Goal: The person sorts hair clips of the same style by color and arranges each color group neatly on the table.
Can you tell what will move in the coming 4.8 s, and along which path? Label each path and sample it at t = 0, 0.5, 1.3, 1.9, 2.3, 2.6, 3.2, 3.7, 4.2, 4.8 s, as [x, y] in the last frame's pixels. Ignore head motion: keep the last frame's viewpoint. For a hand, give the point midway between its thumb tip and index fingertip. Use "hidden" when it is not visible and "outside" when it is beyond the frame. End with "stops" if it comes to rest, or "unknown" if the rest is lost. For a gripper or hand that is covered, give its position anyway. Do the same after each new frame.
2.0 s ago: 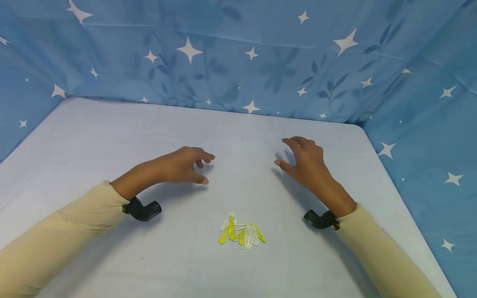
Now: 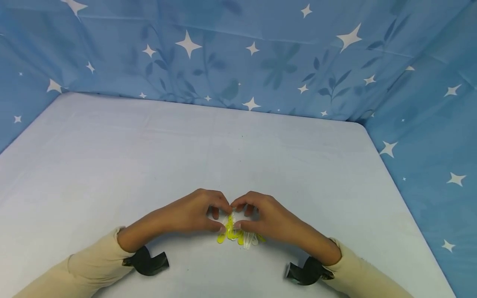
yellow snap hair clip: [222, 237] [222, 236] [221, 225] [220, 223] [220, 215] [220, 210] [218, 210] [217, 207] [217, 206] [218, 203]
yellow snap hair clip: [230, 227] [228, 228] [228, 226] [229, 222] [231, 218] [231, 217] [239, 204] [244, 197] stops
left hand: [232, 224] [230, 228] [227, 226] [228, 221] [226, 210] [224, 208] [223, 206] [221, 201] [221, 201] [224, 198]
right hand: [236, 218] [231, 226] [229, 228] [234, 226] [237, 222] [239, 219] [245, 208] [246, 194] [248, 198] [247, 194]

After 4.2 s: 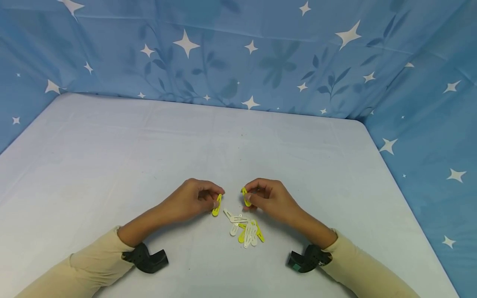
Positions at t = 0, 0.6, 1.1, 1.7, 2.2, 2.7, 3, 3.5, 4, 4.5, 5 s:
yellow snap hair clip: [217, 205] [218, 203] [222, 185] [227, 163] [224, 145] [232, 147] stops
yellow snap hair clip: [246, 197] [246, 196] [247, 192] [251, 173] [252, 149] [246, 147] [245, 147] [244, 147] stops
left hand: [222, 201] [225, 198] [227, 180] [233, 158] [228, 140] [235, 141] [234, 142] [234, 140] [234, 141] [233, 140] [236, 143]
right hand: [248, 197] [247, 193] [250, 188] [255, 170] [256, 145] [251, 143] [249, 142] [247, 141] stops

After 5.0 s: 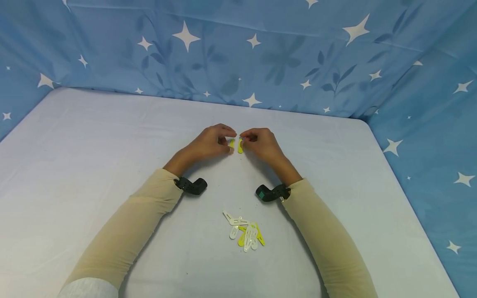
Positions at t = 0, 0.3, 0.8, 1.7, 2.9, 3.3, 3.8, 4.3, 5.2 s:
right hand: [246, 139] [245, 139] [245, 138] [245, 139] [243, 161] [242, 170] [244, 183] [246, 202] [248, 227]

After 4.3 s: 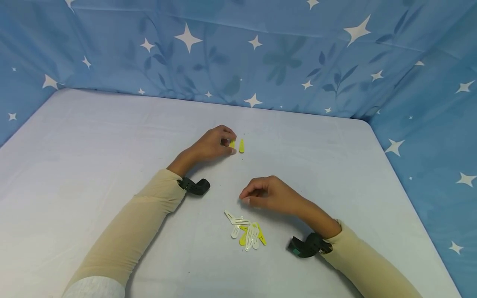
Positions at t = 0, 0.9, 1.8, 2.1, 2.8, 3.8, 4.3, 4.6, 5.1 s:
yellow snap hair clip: [244, 239] [244, 239] [241, 234] [242, 233] [246, 230] [259, 226] [254, 228] [250, 227] [247, 228]
right hand: [247, 201] [250, 226] [249, 226] [253, 231] [256, 230] [265, 230] [264, 226] [260, 224] [257, 222]

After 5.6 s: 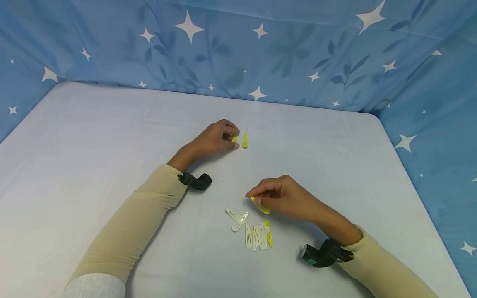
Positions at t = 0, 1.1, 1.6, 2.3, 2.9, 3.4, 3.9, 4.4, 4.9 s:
yellow snap hair clip: [261, 206] [259, 191] [262, 166] [263, 152] [259, 144] [258, 142] [255, 141] stops
right hand: [256, 201] [259, 186] [264, 160] [268, 146] [262, 139] stops

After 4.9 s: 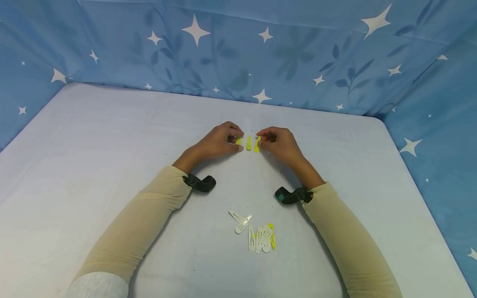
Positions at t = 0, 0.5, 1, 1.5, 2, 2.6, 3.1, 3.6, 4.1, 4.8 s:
right hand: [263, 140] [262, 139] [262, 138] [266, 136] [268, 150] [266, 189] [272, 211] [277, 231] [272, 237] [272, 237]

